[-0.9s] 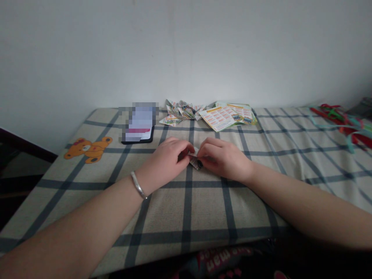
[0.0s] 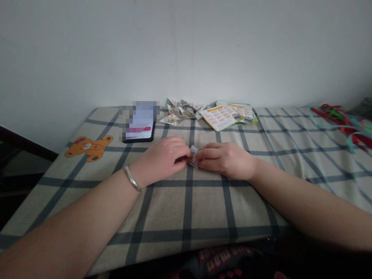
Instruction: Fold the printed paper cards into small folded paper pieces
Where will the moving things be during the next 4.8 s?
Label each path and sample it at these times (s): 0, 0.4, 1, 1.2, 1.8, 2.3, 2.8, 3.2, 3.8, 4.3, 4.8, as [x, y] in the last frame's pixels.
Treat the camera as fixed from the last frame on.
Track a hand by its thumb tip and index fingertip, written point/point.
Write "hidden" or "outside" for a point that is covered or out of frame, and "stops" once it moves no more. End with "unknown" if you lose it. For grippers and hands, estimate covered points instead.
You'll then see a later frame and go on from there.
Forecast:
left hand: [186, 159]/[186, 161] [187, 159]/[186, 161] [190, 159]/[188, 162] [190, 160]/[188, 163] [191, 161]/[191, 162] [188, 164]/[189, 162] [186, 163]/[187, 161] [185, 162]/[186, 161] [188, 163]/[186, 161] [190, 165]/[187, 161] [192, 167]/[187, 163]
right hand: [203, 168]/[198, 168] [204, 169]/[198, 171] [203, 167]/[201, 168] [203, 164]/[199, 165] [203, 163]/[194, 160] [200, 162]/[190, 154] [201, 162]/[190, 153] [201, 161]/[192, 154] [203, 163]/[199, 161] stops

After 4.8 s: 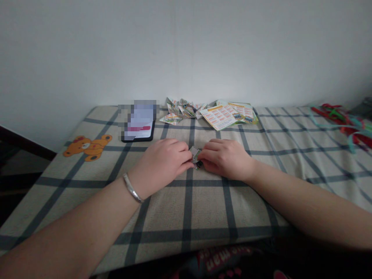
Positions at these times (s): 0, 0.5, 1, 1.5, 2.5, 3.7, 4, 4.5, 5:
left hand: [192, 166]/[187, 162] [189, 160]/[188, 161] [188, 158]/[186, 159] [188, 158]/[186, 160] [192, 160]/[190, 160] [192, 159]/[191, 160] [191, 160]/[189, 161] [192, 159]/[193, 160] [193, 159]/[196, 158]
right hand: [203, 162]/[202, 160] [206, 159]/[206, 158] [208, 156]/[207, 157] [209, 156]/[211, 158] [203, 154]/[204, 155] [203, 156]/[202, 155] stops

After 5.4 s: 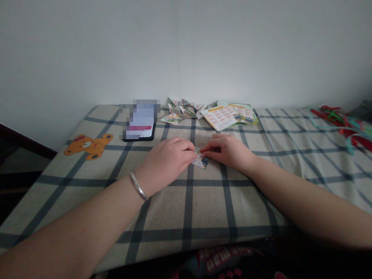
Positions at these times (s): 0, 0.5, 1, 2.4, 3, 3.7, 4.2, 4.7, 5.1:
left hand: [193, 159]/[196, 159] [192, 164]/[197, 161] [190, 163]/[195, 163] [187, 163]/[190, 163] [186, 163]/[189, 163] [185, 163]/[187, 163] [184, 163]/[187, 164] [186, 162]/[187, 164] [187, 160]/[188, 163]
right hand: [204, 154]/[201, 153] [203, 154]/[201, 153] [204, 156]/[202, 156] [212, 156]/[205, 159] [215, 156]/[207, 159] [217, 155]/[207, 158] [221, 155]/[207, 157] [218, 154]/[211, 158] [211, 154]/[210, 153]

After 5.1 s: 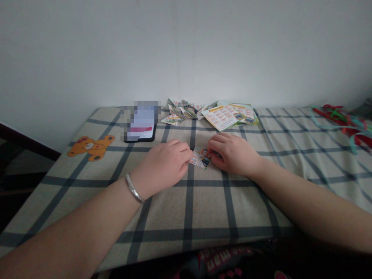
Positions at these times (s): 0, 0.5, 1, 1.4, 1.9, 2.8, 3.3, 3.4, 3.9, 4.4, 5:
left hand: [187, 161]/[188, 163] [191, 162]/[196, 160] [192, 163]/[197, 162] [191, 164]/[195, 163] [186, 163]/[187, 164] [193, 159]/[193, 150] [194, 155]/[192, 154] [193, 153]/[191, 153] [195, 156]/[194, 157] [188, 155]/[189, 158] [190, 155]/[192, 155]
right hand: [211, 154]/[210, 153] [208, 159]/[201, 158] [208, 161]/[202, 160] [211, 160]/[206, 159] unknown

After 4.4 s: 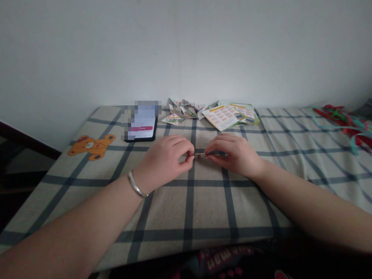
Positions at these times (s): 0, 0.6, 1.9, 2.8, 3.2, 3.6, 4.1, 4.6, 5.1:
small folded printed paper: [200, 155] [198, 155] [200, 154] [202, 165] [201, 163] stops
left hand: [189, 155]/[189, 157] [190, 155]/[193, 155] [191, 157]/[191, 159] [198, 173]/[197, 172] [198, 173]/[195, 175] [196, 170]/[194, 175] [195, 166]/[193, 167] [196, 165]/[197, 161] [196, 166]/[199, 165]
right hand: [207, 157]/[206, 155] [209, 162]/[205, 160] [209, 159]/[206, 157] [209, 173]/[206, 175] [206, 169]/[206, 169] [204, 164]/[203, 163] [203, 161]/[203, 161] [205, 159]/[201, 155] [208, 166]/[204, 164]

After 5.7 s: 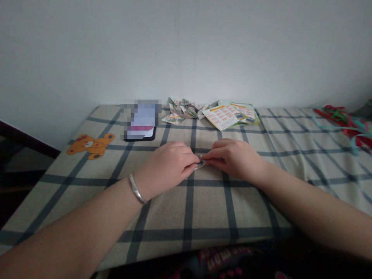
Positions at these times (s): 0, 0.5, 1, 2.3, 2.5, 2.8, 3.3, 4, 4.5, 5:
left hand: [198, 165]/[198, 165] [199, 163]/[199, 162] [198, 161]/[197, 157] [197, 166]/[196, 167] [196, 165]/[194, 167] [196, 165]/[195, 168] [196, 165]/[197, 167] [195, 169]/[195, 171] [194, 168]/[195, 170] [187, 167]/[195, 170]
right hand: [207, 163]/[203, 161] [206, 158]/[201, 156] [207, 159]/[202, 156] [203, 155]/[209, 156] [203, 155]/[209, 156] [203, 155]/[207, 155] [206, 162]/[205, 163] [208, 164]/[207, 167] [210, 164]/[211, 166] [214, 165]/[213, 167]

